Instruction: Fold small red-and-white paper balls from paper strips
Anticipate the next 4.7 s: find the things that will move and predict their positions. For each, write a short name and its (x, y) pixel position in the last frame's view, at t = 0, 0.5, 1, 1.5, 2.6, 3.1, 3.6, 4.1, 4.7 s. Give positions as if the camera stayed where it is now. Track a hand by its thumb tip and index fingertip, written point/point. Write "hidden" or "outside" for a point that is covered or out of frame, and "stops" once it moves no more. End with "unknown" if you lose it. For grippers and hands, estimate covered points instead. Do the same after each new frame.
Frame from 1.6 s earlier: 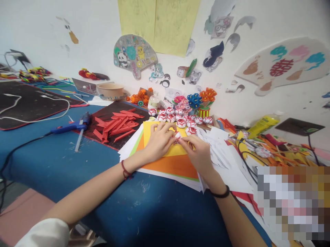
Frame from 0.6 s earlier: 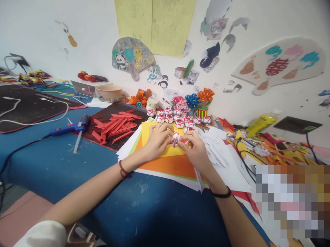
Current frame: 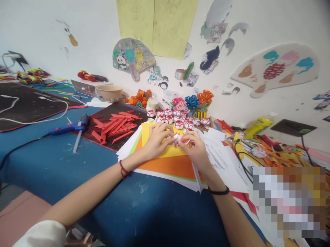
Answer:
left hand: (175, 139)/(174, 140) (175, 137)/(172, 139) (177, 138)/(173, 140) (174, 138)/(171, 141) (168, 133)/(166, 133) (176, 141)/(175, 138) (176, 142)/(175, 140) stops
right hand: (179, 141)/(180, 142) (179, 140)/(180, 139) (178, 142)/(179, 146) (177, 145)/(177, 150) (178, 145)/(179, 150) (181, 139)/(183, 145) (181, 139)/(181, 138) (181, 140)/(180, 139) (179, 142)/(178, 144)

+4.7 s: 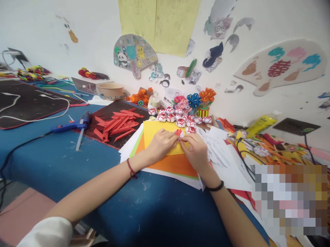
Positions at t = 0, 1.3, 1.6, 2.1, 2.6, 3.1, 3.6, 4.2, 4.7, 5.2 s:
red-and-white woven paper ball: (180, 134) (182, 136) (183, 138) (182, 137) (181, 135) (180, 137) (179, 137) (179, 137) (177, 140) (177, 142)
left hand: (178, 140)/(177, 140) (180, 139)/(178, 139) (181, 140)/(180, 140) (180, 139)/(178, 139) (179, 135)/(176, 137) (181, 139)/(176, 139) (181, 138)/(176, 139) (179, 135)/(176, 137) (180, 135)/(174, 139) (173, 133)/(171, 137)
right hand: (182, 140)/(181, 142) (185, 137)/(184, 139) (184, 138)/(184, 141) (187, 136)/(185, 139) (189, 135)/(190, 133) (184, 138)/(183, 139) (184, 138)/(183, 140) (183, 140)/(182, 141) (181, 142)/(183, 147) (183, 145)/(184, 152)

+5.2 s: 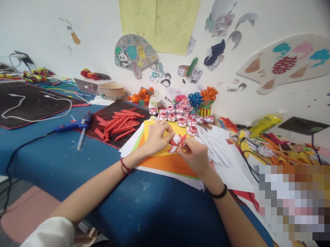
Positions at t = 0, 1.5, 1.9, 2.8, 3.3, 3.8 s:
red-and-white woven paper ball: (177, 141) (181, 134) (180, 138) (180, 139) (180, 140) (176, 142)
left hand: (173, 132)/(171, 137) (179, 138)/(175, 136) (180, 141)/(177, 138) (180, 141)/(178, 140) (178, 140)/(178, 142) (176, 143)/(177, 145)
right hand: (183, 144)/(184, 151) (186, 135)/(190, 132) (183, 139)/(184, 140) (184, 140)/(182, 141) (184, 140)/(183, 142) (182, 144)/(178, 147)

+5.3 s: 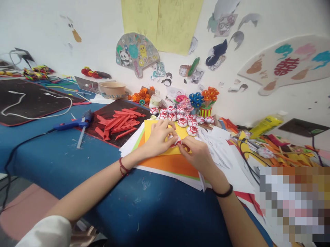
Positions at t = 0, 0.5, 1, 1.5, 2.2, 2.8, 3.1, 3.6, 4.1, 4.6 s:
red-and-white woven paper ball: (177, 141) (176, 142) (177, 141) (173, 142) (180, 132) (176, 133) (178, 135) (179, 139) stops
left hand: (178, 137)/(176, 140) (176, 135)/(174, 137) (176, 135)/(175, 137) (173, 136)/(173, 137) (178, 137)/(179, 126) (179, 142)/(180, 127) (179, 144)/(180, 129) (179, 144)/(180, 133) (178, 144)/(183, 129) (177, 140)/(181, 131)
right hand: (180, 143)/(182, 149) (179, 146)/(180, 152) (177, 143)/(181, 151) (177, 146)/(178, 152) (186, 141)/(182, 139) (179, 141)/(185, 134) (180, 140)/(186, 127) (185, 140)/(183, 136) (184, 140)/(184, 132) (183, 140)/(184, 133)

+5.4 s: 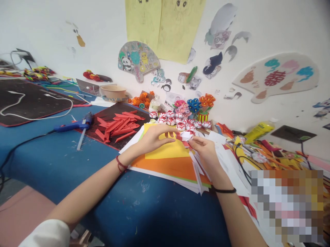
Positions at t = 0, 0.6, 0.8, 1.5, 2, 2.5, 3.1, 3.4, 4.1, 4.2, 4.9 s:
red-and-white woven paper ball: (186, 137) (184, 140) (184, 136) (178, 136) (178, 135) (184, 130) (186, 135) (188, 137) (188, 137) (188, 137) (184, 134)
left hand: (176, 141)/(180, 134) (178, 148)/(181, 144) (177, 145)/(179, 138) (176, 139)/(178, 130) (176, 136)/(176, 129) (182, 142)/(172, 137) (179, 143)/(175, 148) (180, 145)/(175, 150) (180, 145)/(175, 150) (180, 145)/(175, 149) (173, 136)/(173, 135)
right hand: (188, 141)/(188, 140) (185, 141)/(185, 140) (186, 140)/(188, 136) (188, 139)/(190, 131) (181, 144)/(192, 138) (188, 142)/(187, 142) (195, 140)/(195, 143) (195, 142)/(196, 144) (196, 142)/(197, 145) (196, 141)/(196, 144) (186, 142)/(194, 128)

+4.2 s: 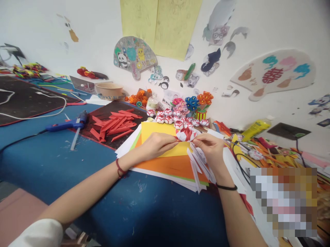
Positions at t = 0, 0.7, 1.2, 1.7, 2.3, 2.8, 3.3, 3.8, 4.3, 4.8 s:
red-and-white woven paper ball: (186, 135) (182, 132) (181, 136) (180, 138) (178, 136) (180, 136) (180, 134) (178, 132) (179, 138) (176, 139)
left hand: (177, 143)/(173, 148) (170, 135)/(171, 133) (176, 140)/(173, 138) (176, 141)/(171, 143) (175, 140)/(170, 142) (175, 141)/(171, 143) (175, 140)/(173, 138) (175, 137)/(172, 135) (173, 135)/(170, 138) (174, 132)/(170, 138)
right hand: (193, 140)/(194, 142) (184, 140)/(191, 126) (181, 141)/(185, 133) (179, 143)/(184, 136) (181, 142)/(183, 141) (183, 140)/(186, 130) (183, 141)/(187, 133) (186, 139)/(183, 135) (189, 135)/(190, 136) (183, 143)/(185, 138)

